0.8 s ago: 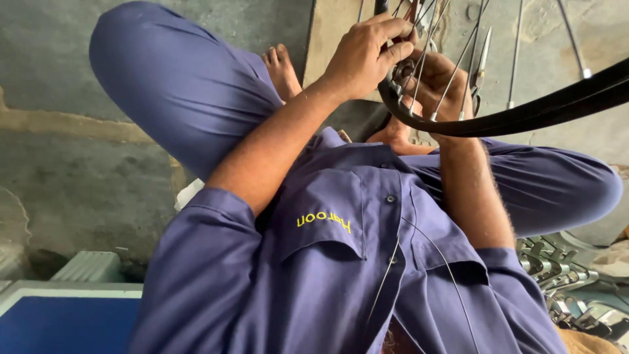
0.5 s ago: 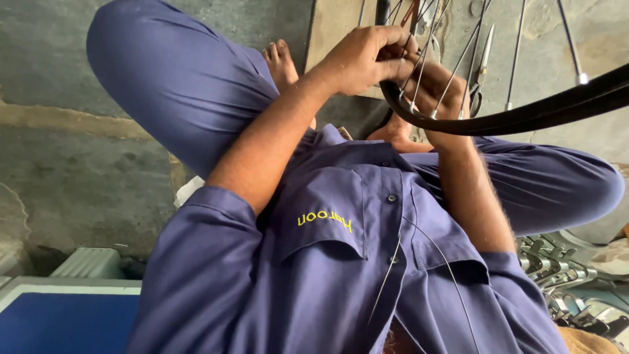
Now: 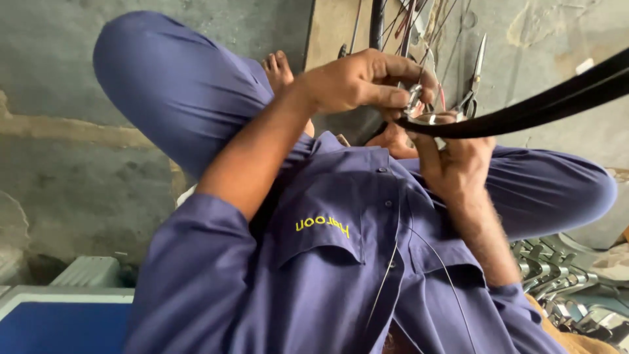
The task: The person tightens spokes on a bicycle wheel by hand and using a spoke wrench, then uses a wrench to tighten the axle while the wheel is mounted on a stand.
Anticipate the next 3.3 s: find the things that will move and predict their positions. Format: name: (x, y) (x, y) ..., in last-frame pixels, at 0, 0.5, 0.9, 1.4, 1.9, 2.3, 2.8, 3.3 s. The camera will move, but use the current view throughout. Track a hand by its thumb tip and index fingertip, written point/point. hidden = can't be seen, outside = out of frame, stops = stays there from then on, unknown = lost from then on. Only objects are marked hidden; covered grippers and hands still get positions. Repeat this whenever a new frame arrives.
black spoked bicycle wheel: (482, 64) (486, 58) (479, 66) (481, 70) (483, 61) (480, 56) (464, 60) (497, 76)
small silver spoke wrench: (414, 99) (426, 98) (399, 93) (392, 73) (398, 71) (403, 72) hidden hidden
left hand: (410, 98)/(424, 89) (422, 101)/(442, 90) (406, 43)/(400, 33) (403, 46)/(400, 39) (410, 81)/(402, 65) (413, 76)/(399, 52) (394, 77)/(388, 54) (442, 146)/(445, 118)
right hand: (417, 130)/(419, 124) (423, 129)/(431, 125) (411, 99)/(410, 75) (393, 78)/(394, 58) (389, 114)/(401, 106) (393, 111)/(400, 101) (401, 70)/(400, 48) (423, 46)/(438, 21)

